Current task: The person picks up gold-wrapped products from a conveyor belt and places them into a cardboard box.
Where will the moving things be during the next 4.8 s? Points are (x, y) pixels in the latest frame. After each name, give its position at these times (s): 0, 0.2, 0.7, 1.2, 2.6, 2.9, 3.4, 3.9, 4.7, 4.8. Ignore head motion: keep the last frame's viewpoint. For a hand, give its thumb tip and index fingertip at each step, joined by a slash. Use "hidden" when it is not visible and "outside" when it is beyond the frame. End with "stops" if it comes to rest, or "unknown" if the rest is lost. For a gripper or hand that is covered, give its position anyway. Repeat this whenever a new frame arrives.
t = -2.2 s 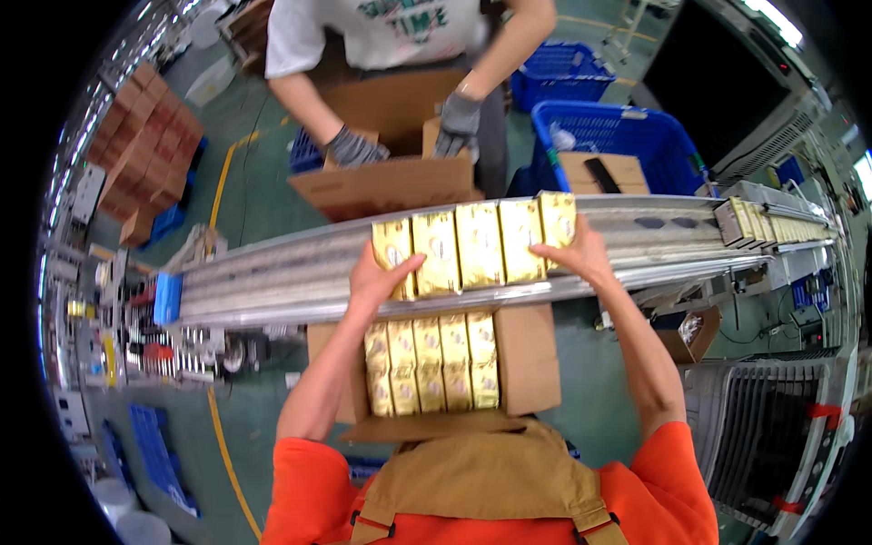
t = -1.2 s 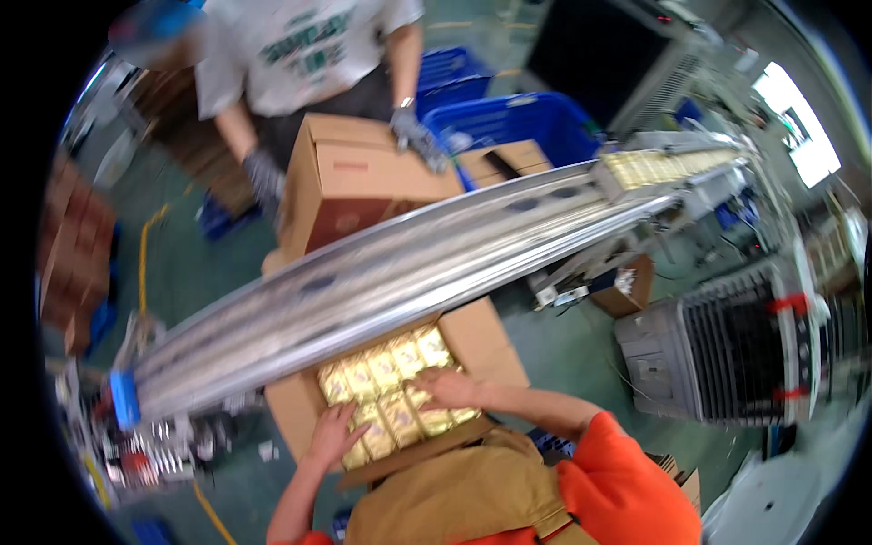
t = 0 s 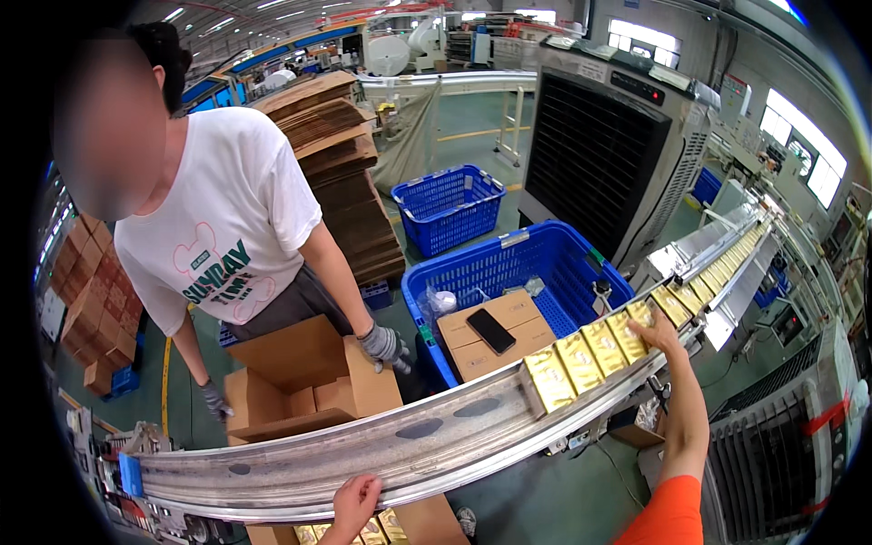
row of five gold packs: (593, 354) (513, 393) (316, 478) outside hidden hidden hidden hidden hidden hidden
brown cardboard box: (361, 527) (361, 527) (361, 527) (361, 527) (399, 536) (437, 518) outside outside (169, 492) (165, 493)
left hand: (378, 484)/(374, 480) (383, 461)/(381, 451) (282, 490)/(262, 469) outside/(284, 537) outside (333, 541)/(343, 542) outside unknown
right hand: (628, 323)/(651, 313) (571, 365)/(600, 345) (364, 469)/(396, 434) outside/(404, 528) (418, 540)/(427, 517) (479, 490)/(481, 482) outside outside/(176, 542) (152, 481)/(160, 478) (148, 480)/(155, 480)

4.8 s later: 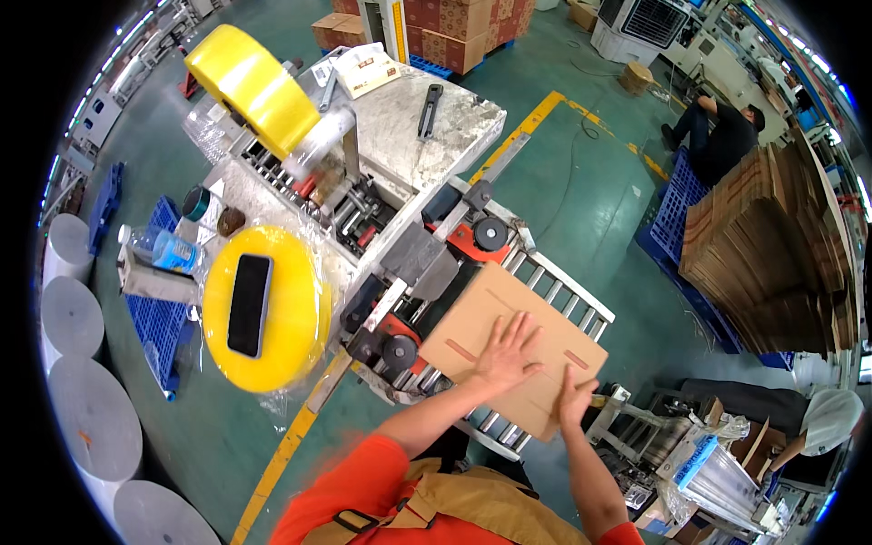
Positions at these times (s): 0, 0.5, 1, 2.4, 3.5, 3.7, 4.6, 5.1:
brown cardboard box: (512, 350) (456, 297) hidden hidden hidden hidden hidden hidden
brown cardboard box: hidden hidden hidden outside (732, 533) (728, 535) (729, 527) (721, 523)
left hand: (544, 359)/(540, 321) (480, 327)/(478, 299) (541, 482)/(546, 467) outside (742, 516)/(747, 513) (736, 526)/(728, 519) (707, 543)/(725, 522) (698, 532)/(708, 512)
right hand: (573, 368)/(589, 377) (479, 332)/(486, 334) (621, 542)/(623, 541) outside (728, 543)/(730, 539) outside/(728, 541) (723, 542)/(727, 535) (735, 527)/(749, 518)

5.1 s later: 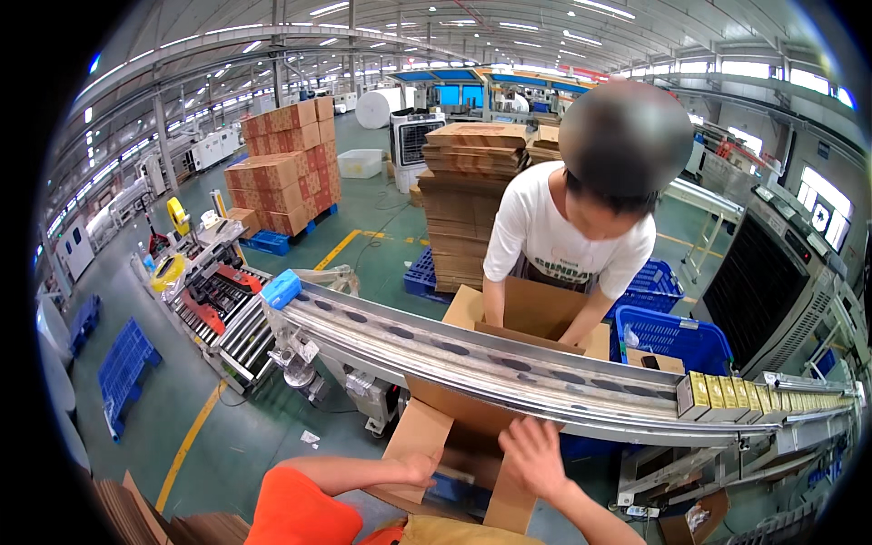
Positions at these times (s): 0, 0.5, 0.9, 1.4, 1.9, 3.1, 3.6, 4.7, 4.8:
brown cardboard box: (461, 461) (456, 462) (421, 446) (489, 460) (485, 463) (476, 463) stops
left hand: (436, 487)/(439, 452) (435, 449)/(434, 426) (348, 419)/(361, 426) (447, 437)/(441, 427) (403, 429)/(411, 437) (422, 445)/(415, 441) stops
right hand: (513, 469)/(516, 435) (548, 454)/(556, 457) (490, 485)/(491, 480) (429, 472)/(445, 450) (588, 472)/(606, 455) (531, 484)/(541, 481) (535, 482)/(541, 482) stops

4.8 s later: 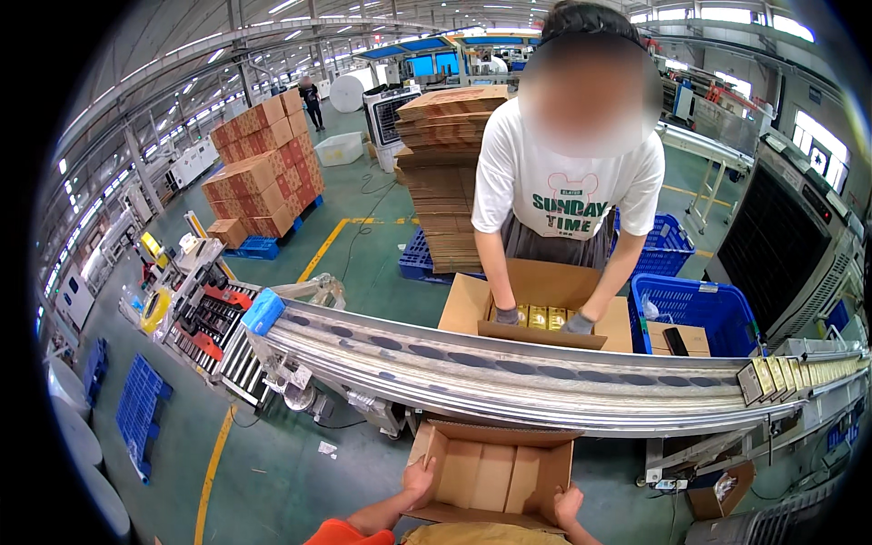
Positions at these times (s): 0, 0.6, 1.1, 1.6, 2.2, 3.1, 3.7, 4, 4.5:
brown cardboard box: (493, 474) (498, 475) (501, 476) (507, 475) (512, 470) (508, 478) (507, 472) (505, 474) (506, 457)
left hand: (434, 459)/(429, 455) (440, 461)/(435, 457) (440, 463)/(434, 459) (447, 462)/(441, 459) (451, 462)/(446, 462) (446, 458)/(438, 456) (458, 465)/(444, 456) (554, 489)/(579, 471) outside
right hand: (559, 490)/(565, 487) (564, 490)/(570, 487) (565, 489)/(570, 488) (572, 483)/(576, 483) (575, 478)/(583, 488) (577, 478)/(584, 480) stops

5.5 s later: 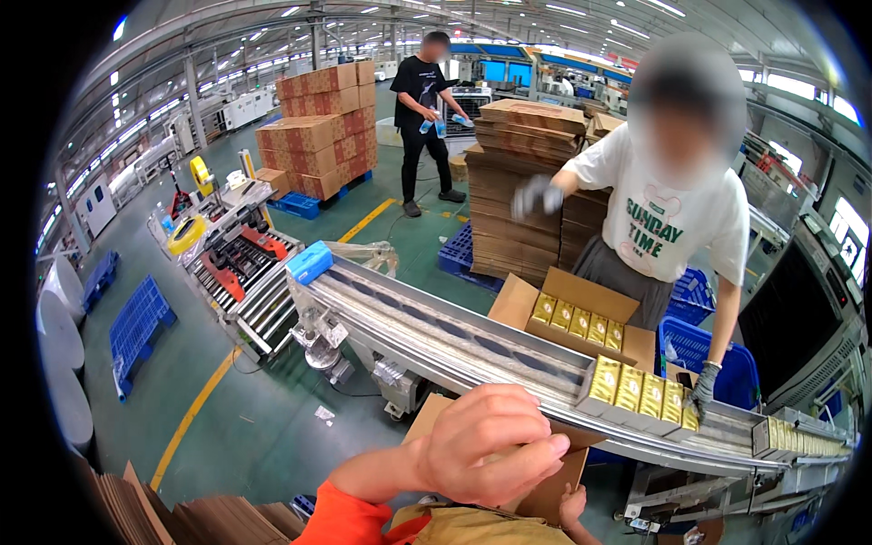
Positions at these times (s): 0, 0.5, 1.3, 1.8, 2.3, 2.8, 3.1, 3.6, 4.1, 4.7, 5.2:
brown cardboard box: (504, 463) (492, 433) (503, 464) (487, 460) (491, 465) (493, 469) (531, 493) stops
row of five gold packs: hidden hidden (754, 427) (754, 427) (754, 427) (754, 427) (754, 427) (721, 421) (618, 396) (502, 499) (518, 492)
left hand: (543, 451)/(553, 453) outside outside (459, 441)/(452, 423) (440, 440)/(440, 429) (455, 441)/(448, 430) (542, 443)/(533, 435) (669, 413)/(653, 405) (564, 402)/(542, 373) (463, 498)/(450, 479) (473, 511)/(473, 497)
right hand: (567, 487)/(576, 488) (569, 484)/(577, 486) (571, 489)/(578, 493) (558, 484)/(569, 487) (563, 485)/(571, 488) (725, 467)/(728, 463) (752, 448)/(757, 442) (740, 429)/(747, 429) (646, 426)/(668, 414) (533, 519)/(537, 520) (535, 513)/(536, 505)

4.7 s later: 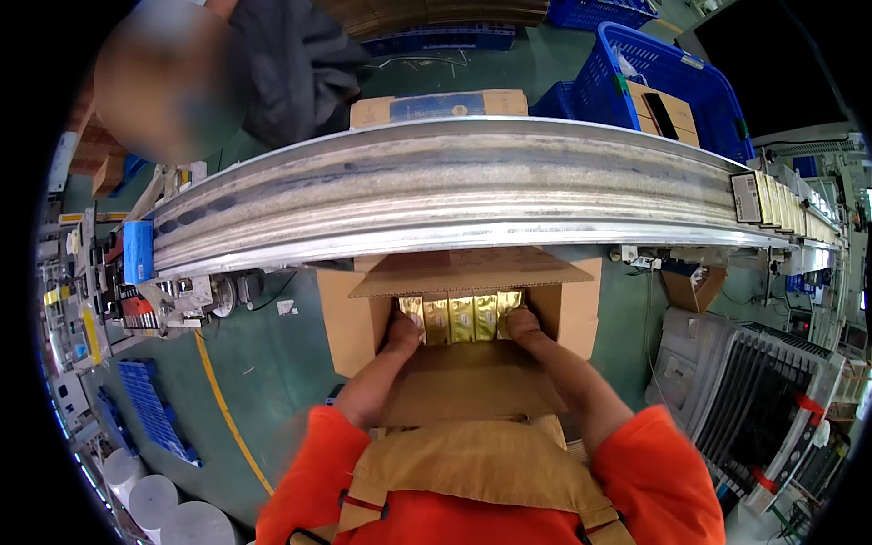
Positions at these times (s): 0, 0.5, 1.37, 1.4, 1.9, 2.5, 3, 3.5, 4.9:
row of five gold packs: (461, 317) (468, 314) (494, 333) (494, 333) (494, 333) (494, 333) (494, 333) (494, 333) hidden
row of five gold packs: (763, 202) (763, 202) (693, 183) (686, 180) (550, 187) (483, 299) (482, 297) (610, 318) hidden
row of five gold packs: hidden hidden (790, 207) (790, 207) (790, 207) (790, 207) (790, 207) (790, 207) (536, 325)
left hand: (422, 332)/(398, 316) (436, 350)/(430, 328) (657, 223)/(632, 198) (656, 214)/(626, 190) (504, 226)/(453, 184) (456, 291)/(423, 279) (467, 331)/(445, 293) (644, 297)/(637, 281) (483, 362)/(419, 308)
right hand: (507, 324)/(513, 321) (497, 345)/(495, 328) (760, 194)/(768, 196) (754, 194)/(763, 196) (637, 221)/(663, 187) (512, 283)/(540, 275) (496, 326)/(513, 291) (788, 232)/(792, 231) (610, 328)/(641, 273)

